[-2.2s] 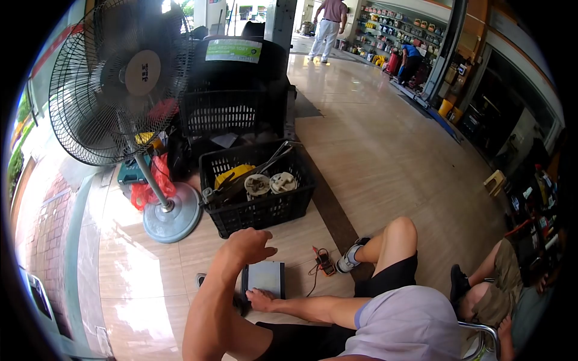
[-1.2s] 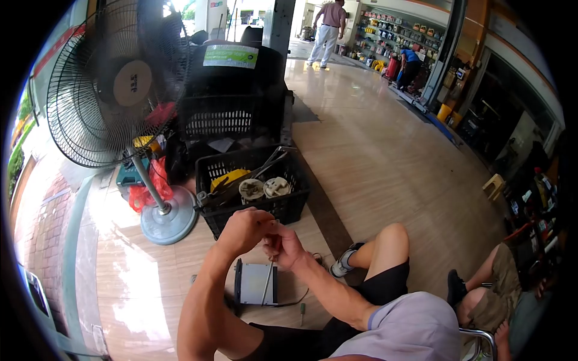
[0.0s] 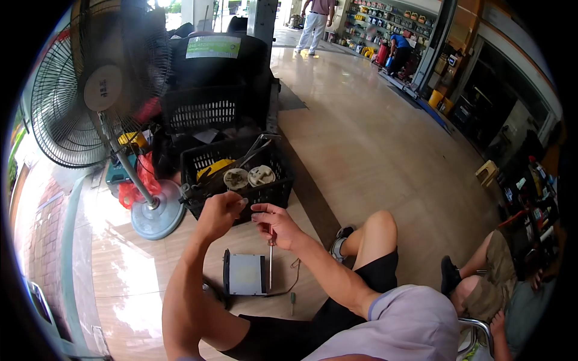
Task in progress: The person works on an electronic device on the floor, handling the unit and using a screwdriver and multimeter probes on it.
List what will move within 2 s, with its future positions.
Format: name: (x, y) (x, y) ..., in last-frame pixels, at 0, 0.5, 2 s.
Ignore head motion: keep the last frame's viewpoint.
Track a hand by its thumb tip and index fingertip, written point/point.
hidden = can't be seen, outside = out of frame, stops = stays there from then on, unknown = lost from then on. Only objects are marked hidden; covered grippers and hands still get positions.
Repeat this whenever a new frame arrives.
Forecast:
long red-handled screwdriver: (271, 253) (276, 252) (251, 263)
left hand: (244, 203)/(242, 205) (194, 214)/(193, 221) (191, 234)/(191, 240)
right hand: (256, 215)/(254, 210) (275, 227)/(276, 231) (255, 240)/(253, 250)

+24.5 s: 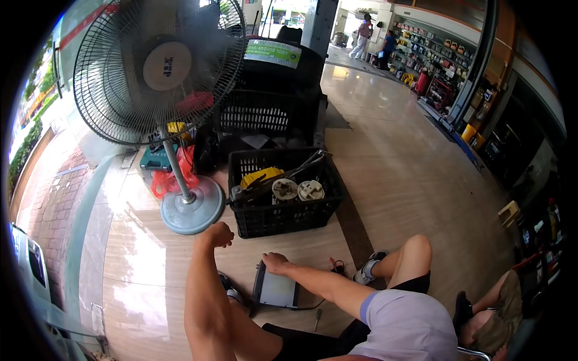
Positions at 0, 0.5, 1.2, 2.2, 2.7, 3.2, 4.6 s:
long red-handled screwdriver: hidden hidden hidden (336, 239) hidden hidden (418, 209)
left hand: (232, 237)/(228, 244) (232, 238)/(228, 245) (232, 238)/(230, 244) (299, 205)/(300, 209) (336, 196)/(339, 204) (312, 213)/(308, 215) (275, 264)/(269, 261)
right hand: (269, 265)/(267, 260) (271, 264)/(267, 261) (271, 264)/(269, 258) (306, 204)/(306, 194) (349, 205)/(349, 197) (372, 184)/(372, 181) (409, 176)/(407, 176)

